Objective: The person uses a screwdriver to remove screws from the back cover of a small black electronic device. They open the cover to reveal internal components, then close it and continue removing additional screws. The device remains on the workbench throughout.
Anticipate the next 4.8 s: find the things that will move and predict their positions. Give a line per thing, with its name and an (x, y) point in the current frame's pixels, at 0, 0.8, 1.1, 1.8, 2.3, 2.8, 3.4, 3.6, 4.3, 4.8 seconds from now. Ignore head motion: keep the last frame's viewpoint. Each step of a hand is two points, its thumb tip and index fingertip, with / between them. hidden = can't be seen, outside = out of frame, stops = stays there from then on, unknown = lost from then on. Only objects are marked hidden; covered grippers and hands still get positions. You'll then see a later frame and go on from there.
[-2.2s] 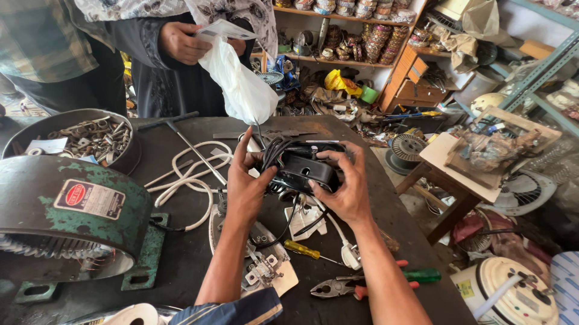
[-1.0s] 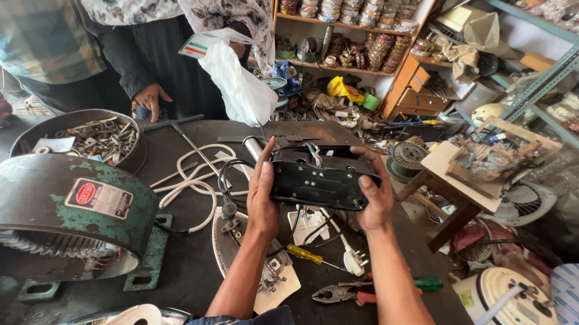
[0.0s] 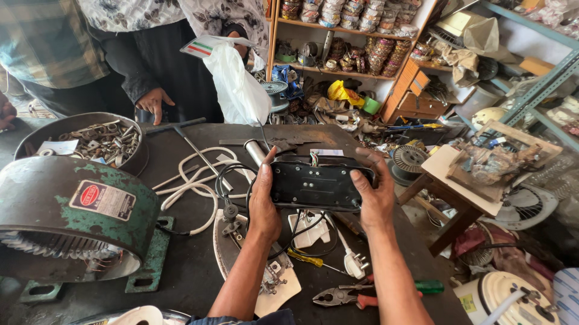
small black device with cord: (317, 183) (314, 169) (295, 173) (290, 172) (292, 176) (298, 178) (303, 179) stops
yellow-handled screwdriver: (313, 260) (313, 260) (313, 260) (313, 260) (317, 254) (358, 221) (361, 187) (362, 186) (354, 192) (350, 195)
small silver screw: hidden (346, 164) (321, 164) (312, 163) (314, 168) (322, 173) (327, 176) (329, 177) hidden hidden
left hand: (262, 166)/(275, 149) (315, 187)/(306, 167) (305, 187)/(303, 175) (303, 183)/(291, 170) (305, 187)/(288, 173) (312, 191)/(295, 175) (317, 193)/(299, 176) stops
right hand: (352, 176)/(358, 153) (364, 171)/(353, 161) (361, 180)/(350, 157) (331, 237)/(327, 212) (323, 266)/(321, 249) (357, 230)/(354, 224) (359, 186)/(370, 181) (359, 187)/(369, 181) (346, 192)/(350, 189) (342, 192)/(353, 188)

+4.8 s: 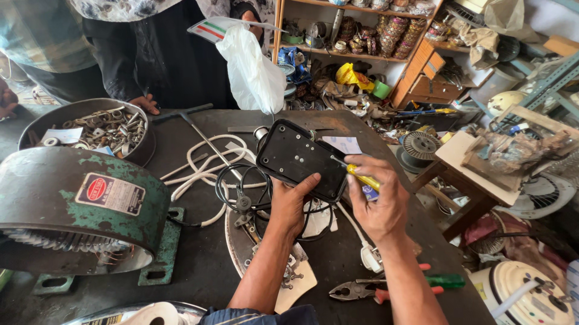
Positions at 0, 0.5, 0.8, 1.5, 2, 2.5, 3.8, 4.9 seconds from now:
right hand: (349, 174)/(364, 167) (352, 173)/(363, 161) (354, 172)/(371, 160) (346, 171)/(361, 161) (352, 171)/(366, 159) (349, 173)/(360, 157) (341, 168)/(341, 161) (341, 168)/(339, 160)

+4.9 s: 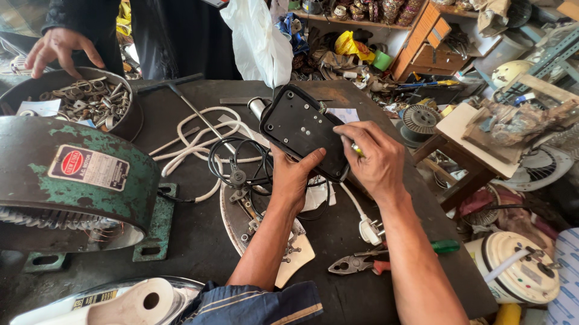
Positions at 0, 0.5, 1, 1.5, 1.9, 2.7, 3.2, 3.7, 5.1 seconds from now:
small black device with cord: (305, 132) (308, 132) (310, 132) (309, 133) (309, 131) (306, 128) (308, 129) (311, 130) (318, 138)
yellow-handled screwdriver: (356, 148) (357, 148) (362, 149) (362, 146) (366, 148) (365, 189) (362, 186) (436, 120) (356, 125)
small silver screw: hidden hidden hidden hidden hidden (301, 104) (303, 105) (308, 105) (326, 111)
right hand: (341, 137)/(339, 128) (343, 137)/(343, 129) (350, 140)/(344, 130) (346, 138)/(349, 123) (348, 141)/(349, 125) (355, 210)/(346, 196) (351, 198)/(348, 182) (444, 118)/(461, 114) (349, 123)/(362, 119)

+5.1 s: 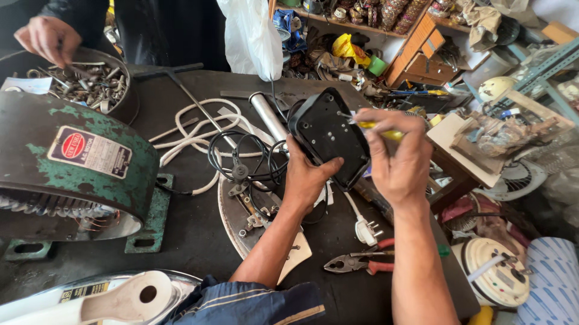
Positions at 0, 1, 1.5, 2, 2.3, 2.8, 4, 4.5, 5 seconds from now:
small black device with cord: (329, 137) (317, 130) stops
yellow-handled screwdriver: (375, 127) (337, 86) (334, 86) (331, 89) (332, 92) (351, 87) (325, 114) stops
small silver screw: (339, 113) (312, 102) (312, 101) (312, 102) (310, 103) (316, 106) hidden hidden hidden
left hand: (341, 159)/(309, 134) (328, 150)/(303, 129) stops
right hand: (368, 125)/(381, 122) (322, 90)/(330, 60) (326, 96)/(328, 66) (314, 91)/(321, 68) (322, 100)/(321, 67) (337, 88)/(332, 74) (309, 111)/(306, 98) stops

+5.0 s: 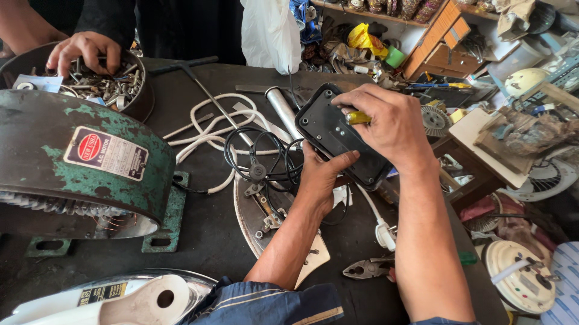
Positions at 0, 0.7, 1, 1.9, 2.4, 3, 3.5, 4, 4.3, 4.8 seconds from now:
small black device with cord: (342, 135) (339, 134) (339, 134) (342, 136) (343, 137) (333, 131) (330, 131) (330, 133) (323, 129) (320, 128)
yellow-handled screwdriver: (356, 117) (352, 115) (351, 118) (364, 122) (359, 125) (394, 149) (367, 227) (396, 117) (341, 113) (337, 113)
left hand: (356, 155)/(327, 134) (354, 153)/(324, 130) (353, 153)/(325, 132) (356, 157)/(328, 134) (356, 158)/(328, 135) (345, 153)/(320, 133) (338, 152)/(313, 131) (340, 151)/(314, 129) (338, 148)/(311, 129) (337, 147)/(311, 130)
right hand: (339, 115)/(336, 100) (344, 110)/(337, 101) (346, 114)/(338, 106) (347, 112)/(349, 101) (342, 117)/(342, 107) (367, 146)/(365, 140) (360, 236)/(355, 223) (393, 116)/(406, 96) (332, 108)/(346, 94) (326, 108)/(340, 93)

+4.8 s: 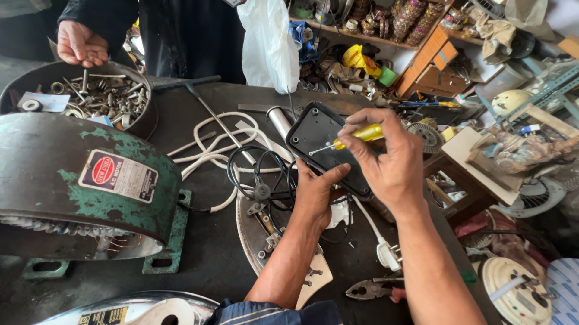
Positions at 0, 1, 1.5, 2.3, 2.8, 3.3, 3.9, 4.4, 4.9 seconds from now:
small black device with cord: (330, 149) (337, 145) (335, 144) (333, 144) (332, 141) (332, 142) (331, 137) (332, 134) (334, 133)
yellow-handled screwdriver: (353, 138) (346, 138) (344, 140) (355, 136) (334, 158) (350, 155) (335, 161) stops
right hand: (342, 134)/(355, 120) (335, 149)/(336, 116) (330, 152)/(336, 110) (344, 142)/(335, 127) (330, 164)/(328, 146) (340, 157)/(336, 142) (334, 165)/(319, 145) (333, 162)/(316, 139) (333, 161)/(317, 140)

